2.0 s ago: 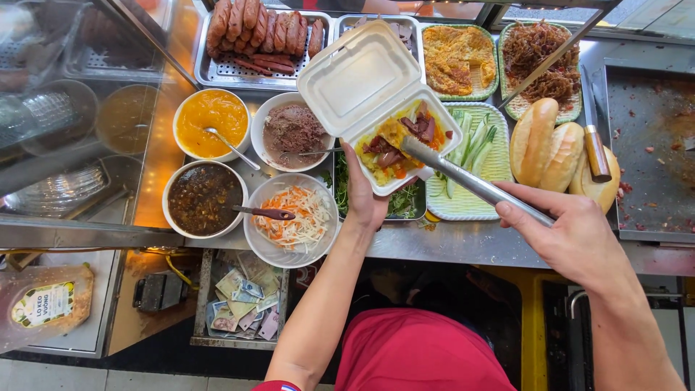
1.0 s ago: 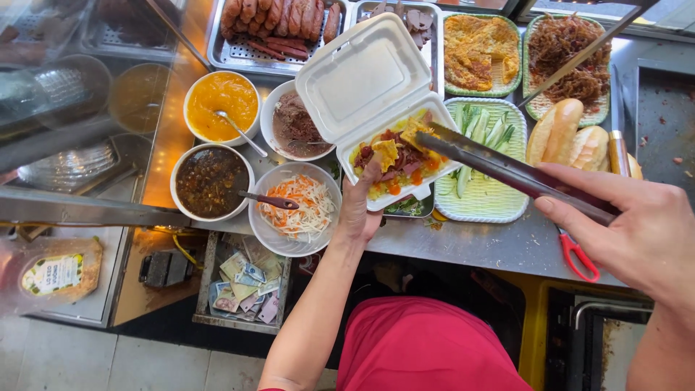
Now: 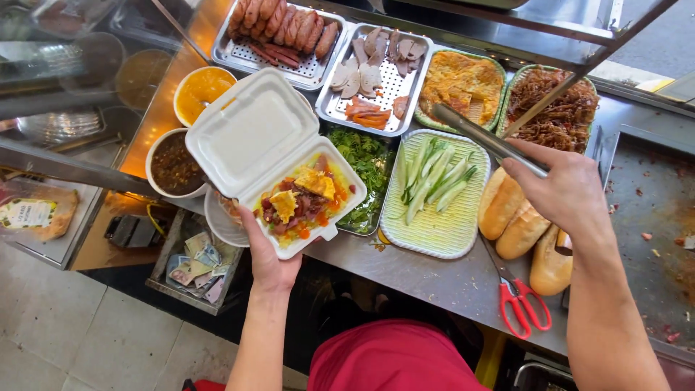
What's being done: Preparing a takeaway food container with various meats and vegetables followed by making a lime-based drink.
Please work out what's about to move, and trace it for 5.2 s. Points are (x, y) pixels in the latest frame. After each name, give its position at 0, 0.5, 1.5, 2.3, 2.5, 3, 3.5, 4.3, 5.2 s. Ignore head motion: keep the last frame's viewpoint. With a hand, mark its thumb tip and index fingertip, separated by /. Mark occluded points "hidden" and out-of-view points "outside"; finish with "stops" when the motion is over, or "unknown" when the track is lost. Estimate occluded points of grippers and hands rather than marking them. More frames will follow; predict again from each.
white foam takeaway box: (276, 163) (308, 142) (279, 106) (300, 108) (317, 115) (378, 142) (448, 166) (460, 167) (138, 172)
metal tongs: (489, 141) (441, 125) (420, 112) (373, 148) (350, 193) (459, 238) (569, 152) (583, 230) outside
yellow omelette pieces: (302, 192) (328, 169) (296, 127) (307, 132) (342, 128) (404, 162) (468, 186) (476, 182) (172, 180)
pale pork roll slice: (369, 78) (369, 78) (379, 90) (321, 103) (302, 146) (375, 190) (422, 211) (450, 207) (201, 213)
portion of brown shredded meat: hidden hidden hidden hidden hidden hidden (554, 141) (501, 201) (185, 189)
left hand: (244, 209)/(276, 179) (261, 184)/(298, 161) (241, 133)/(283, 125) (258, 130)/(300, 123) (272, 132)/(318, 128) (326, 157)/(372, 154) (400, 191)/(428, 177) (415, 187)/(447, 172) (84, 212)/(143, 182)
right hand: (507, 165)/(516, 142) (456, 147)/(464, 127) (424, 131)/(440, 116) (385, 184)/(399, 157) (364, 224)/(374, 197) (483, 294)/(500, 256) (582, 175)/(590, 153) (626, 262)/(624, 225) (280, 31)/(291, 7)

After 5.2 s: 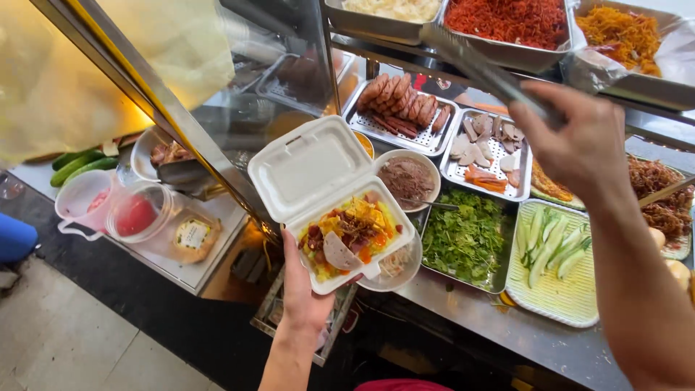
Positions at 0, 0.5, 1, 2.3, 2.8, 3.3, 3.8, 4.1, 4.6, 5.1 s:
white foam takeaway box: (330, 203) (334, 180) (356, 168) (428, 146) (478, 171) (437, 190) (298, 231) (252, 259) (246, 250) (248, 248)
metal tongs: (489, 76) outside outside (544, 206) (649, 249) (530, 258) (452, 241) (459, 238) (454, 232) (454, 232)
yellow omelette pieces: (358, 215) (363, 191) (381, 178) (467, 174) (466, 189) (465, 206) (332, 242) (294, 260) (284, 252) (288, 249)
pale pork roll slice: (340, 252) (338, 227) (360, 212) (407, 182) hidden hidden hidden hidden hidden hidden
portion of brown shredded meat: (355, 226) (357, 203) (378, 190) hidden hidden hidden hidden hidden hidden hidden
portion of white shredded chicken: hidden outside outside (482, 175) (480, 202) (444, 233) (312, 270) (277, 291) (276, 281) (280, 278)
ladle with dark brown handle: (351, 230) (351, 230) (351, 230) (351, 230) (351, 230) (351, 230) (351, 230) (351, 230) (325, 182) (339, 160)
left hand: (283, 232)/(321, 213) (282, 202)/(322, 189) (309, 187)/(345, 173) (464, 174)/(473, 164) (454, 206)/(463, 191) (428, 238)/(428, 218) (262, 276)/(292, 248) (228, 302)/(253, 275) (214, 297)/(248, 263) (218, 295)/(252, 263)
right hand: (518, 111)/(520, 95) outside (430, 10)/outside (554, 261)/(563, 234) (649, 302)/(669, 274) (558, 293)/(565, 262) (466, 265)/(473, 245) (442, 243)/(444, 221) (353, 184)/(348, 175) (381, 153)/(379, 150)

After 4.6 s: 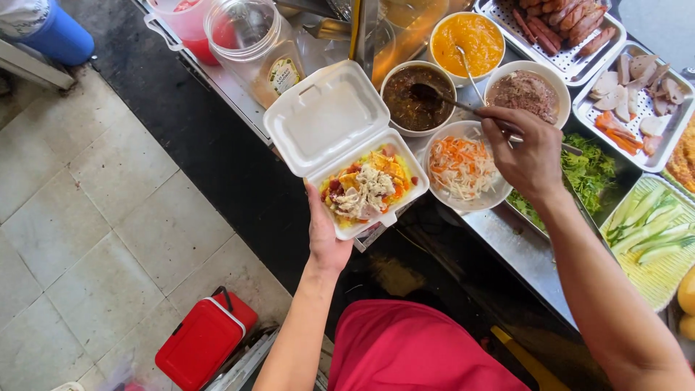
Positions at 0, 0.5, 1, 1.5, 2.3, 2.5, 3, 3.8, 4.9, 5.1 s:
white foam takeaway box: (345, 149) (346, 147) (338, 148) (335, 181) (341, 185) (304, 185) (109, 92) (80, 70) (121, 50) (132, 55)
portion of white shredded chicken: (364, 192) (370, 191) (378, 177) (381, 196) (360, 193) (323, 198) (208, 149) (182, 129) (210, 113) (219, 123)
ladle with dark brown handle: (462, 105) (485, 84) (471, 140) (494, 126) (474, 112) (443, 108) (445, 114) (449, 123) stops
clear plastic jar of fried shallots: (261, 54) (261, 54) (261, 54) (261, 54) (261, 54) (261, 54) (261, 54) (296, 39) (268, 20) (268, 20)
pinch of fried shallots: hidden hidden hidden hidden hidden hidden hidden hidden (213, 97) (224, 110)
left hand: (306, 186)/(339, 163) (311, 186)/(343, 164) (317, 182)/(347, 160) (304, 219)/(336, 181) (300, 225)/(332, 184) (266, 232)/(300, 191) (129, 169)/(172, 141) (108, 138)/(160, 119) (134, 117)/(181, 99) (138, 119)/(187, 101)
right hand: (490, 119)/(487, 106) (542, 93)/(535, 88) (598, 160)/(578, 160) (674, 219)/(634, 210) (553, 152)/(545, 141) (468, 147)/(470, 130) (305, 3)/outside (281, 87)/(291, 83) outside outside

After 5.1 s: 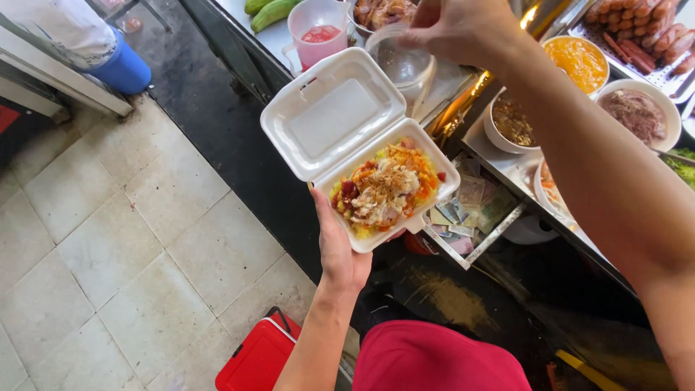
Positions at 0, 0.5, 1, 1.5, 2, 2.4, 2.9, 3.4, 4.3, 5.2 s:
white foam takeaway box: (359, 149) (680, 331) outside outside outside outside outside outside hidden hidden
portion of white shredded chicken: (384, 193) (598, 356) hidden hidden hidden hidden hidden hidden hidden hidden
pinch of fried shallots: (391, 180) (615, 356) hidden hidden hidden hidden hidden hidden hidden hidden
left hand: (313, 194)/(342, 166) (557, 283)/(597, 299) outside outside outside outside outside outside/(646, 383) (227, 176)/(193, 135) outside
right hand: (402, 44)/(417, 32) outside outside outside outside outside outside outside (242, 56)/(224, 38) outside

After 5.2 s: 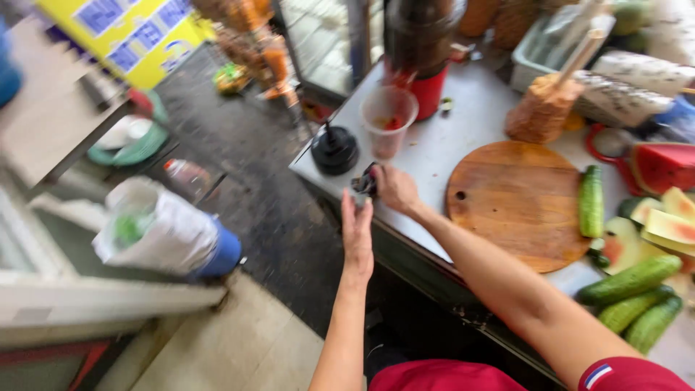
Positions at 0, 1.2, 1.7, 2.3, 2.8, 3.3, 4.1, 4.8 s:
dark plaid cloth: (366, 182) hidden hidden (477, 147) stops
clear plastic cup with brown liquid: hidden hidden hidden outside (600, 148) (607, 154) (625, 120) (625, 120)

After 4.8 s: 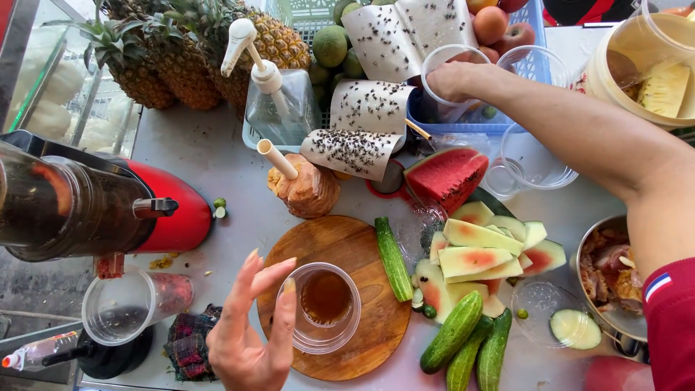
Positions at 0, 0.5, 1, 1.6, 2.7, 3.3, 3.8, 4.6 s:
clear plastic cup for limes: (453, 85) (449, 75) (456, 87) (561, 64) (561, 64) (561, 64) (561, 64) hidden
handful of small green limes: (362, 98) (362, 98) (458, 101) (449, 218) outside outside outside outside
left hand: (290, 294)/(253, 254) (423, 175)/(418, 150) (444, 148)/(450, 141) (427, 177)/(450, 190) (423, 324)/(440, 310) (254, 346)/(273, 325) outside outside
right hand: (447, 101)/(444, 95) (448, 109)/(445, 103) (446, 100)/(441, 96) (507, 114)/(502, 115) (456, 357)/(455, 322) (404, 381)/(403, 356) outside outside

